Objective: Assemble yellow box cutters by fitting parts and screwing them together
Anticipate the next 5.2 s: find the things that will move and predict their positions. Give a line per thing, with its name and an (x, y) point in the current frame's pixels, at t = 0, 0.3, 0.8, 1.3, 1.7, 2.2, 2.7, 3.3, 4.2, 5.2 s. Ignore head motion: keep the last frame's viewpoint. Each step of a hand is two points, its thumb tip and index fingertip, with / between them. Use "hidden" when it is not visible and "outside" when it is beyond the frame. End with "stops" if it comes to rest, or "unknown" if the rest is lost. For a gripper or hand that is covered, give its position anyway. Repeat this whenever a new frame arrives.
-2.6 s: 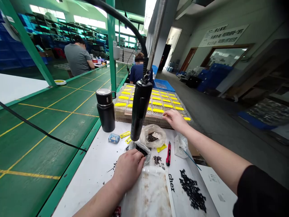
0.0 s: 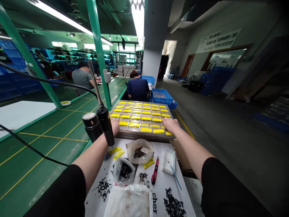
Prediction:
right hand: (161, 124)/(163, 121) (161, 120)/(164, 117) (151, 122)/(153, 118) (151, 122)/(153, 118) (151, 122)/(153, 118) (150, 123)/(151, 119) (146, 120)/(146, 117) (142, 121)/(143, 119) (142, 115)/(143, 111) (129, 117)/(131, 113)

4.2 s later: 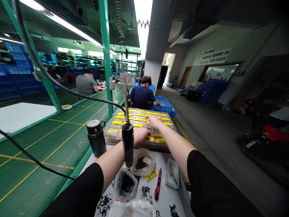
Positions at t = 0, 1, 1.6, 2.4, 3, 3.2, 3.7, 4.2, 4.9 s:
yellow cutter shell: hidden hidden (125, 216) (123, 216) (124, 213) (124, 213) (124, 212) stops
yellow cutter shell: hidden hidden outside outside (141, 216) (141, 215) stops
left hand: (151, 139)/(149, 135) (92, 212)/(92, 215) outside outside/(119, 215) outside/(121, 213) outside/(121, 212) outside/(120, 212) (120, 216)/(120, 213) (115, 213)/(121, 203)
right hand: (145, 123)/(146, 119) (132, 125)/(135, 121) outside outside outside/(146, 212) outside/(146, 212) outside/(147, 211) stops

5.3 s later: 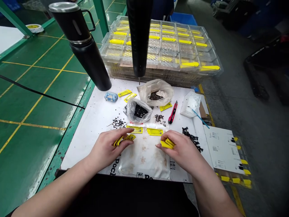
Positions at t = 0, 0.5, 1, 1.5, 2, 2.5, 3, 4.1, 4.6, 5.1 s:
yellow cutter shell: (129, 138) (133, 148) (134, 141) (134, 139) stops
yellow cutter shell: (166, 145) (157, 154) (155, 145) (156, 142) stops
yellow cutter shell: hidden hidden hidden hidden hidden hidden hidden (164, 152) (155, 156) (156, 157)
left hand: (132, 141)/(133, 131) (134, 152)/(130, 148) (131, 144)/(131, 142) (131, 142)/(129, 138) (131, 141)/(130, 139) (131, 142)/(130, 139) (131, 142)/(129, 139) (137, 158)/(134, 157) (129, 159)/(132, 156) (128, 155)/(131, 151)
right hand: (158, 144)/(162, 143) (159, 146)/(162, 148) (163, 148)/(161, 143) (164, 145)/(162, 140) (164, 144)/(162, 139) (163, 144)/(161, 138) (163, 144)/(161, 138) (166, 156)/(161, 144) (157, 159)/(156, 152) (165, 159)/(163, 153)

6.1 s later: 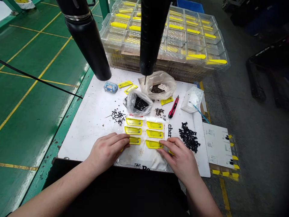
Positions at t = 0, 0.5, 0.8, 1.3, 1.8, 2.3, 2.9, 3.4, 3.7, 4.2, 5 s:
yellow cutter shell: hidden hidden hidden hidden hidden hidden hidden hidden (120, 153) (132, 162) (129, 153)
yellow cutter shell: hidden hidden hidden hidden hidden hidden hidden hidden (177, 155) (154, 164) (155, 156)
left hand: (127, 144)/(131, 141) (128, 145)/(131, 141) (128, 144)/(130, 141) (128, 145)/(131, 141) (128, 145)/(131, 141) (128, 145)/(130, 141) (128, 145)/(131, 141) (127, 145)/(129, 141) (120, 153)/(133, 141) (131, 162)/(134, 157) (125, 157)/(127, 149)
right hand: (161, 149)/(160, 142) (161, 148)/(160, 142) (161, 148)/(160, 142) (161, 147)/(160, 141) (161, 147)/(160, 141) (161, 147)/(160, 141) (161, 147)/(160, 141) (162, 147)/(161, 141) (172, 153)/(167, 144) (154, 166)/(149, 158) (163, 160)/(163, 154)

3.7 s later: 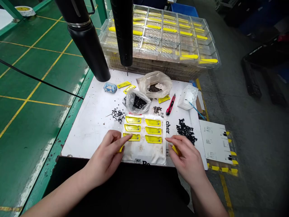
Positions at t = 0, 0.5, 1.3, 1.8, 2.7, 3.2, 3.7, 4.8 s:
yellow cutter shell: (121, 148) (133, 157) (130, 149) (131, 148) stops
yellow cutter shell: (175, 149) (153, 158) (154, 152) (154, 151) stops
thin blue brush: (197, 111) (197, 111) (197, 111) (197, 111) (197, 111) (197, 111) (197, 111) (211, 102)
left hand: (121, 148)/(133, 136) (132, 157)/(135, 152) (126, 153)/(128, 145) (127, 152)/(129, 143) (127, 151)/(129, 143) (126, 151)/(128, 143) (148, 116)/(147, 110) (144, 108)/(145, 108)
right hand: (170, 147)/(165, 139) (153, 160)/(148, 152) (162, 155)/(162, 149) (161, 154)/(161, 148) (161, 154)/(161, 147) (161, 153)/(161, 147) (174, 150)/(174, 144) (219, 105)/(226, 103)

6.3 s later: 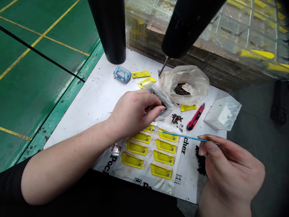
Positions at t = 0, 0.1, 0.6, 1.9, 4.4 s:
thin blue brush: (189, 137) (189, 138) (189, 136) (187, 142) (189, 152)
right hand: (204, 141)/(211, 136) (203, 141)/(210, 135) (203, 140)/(209, 135) (201, 143)/(207, 136) (211, 151)/(217, 149)

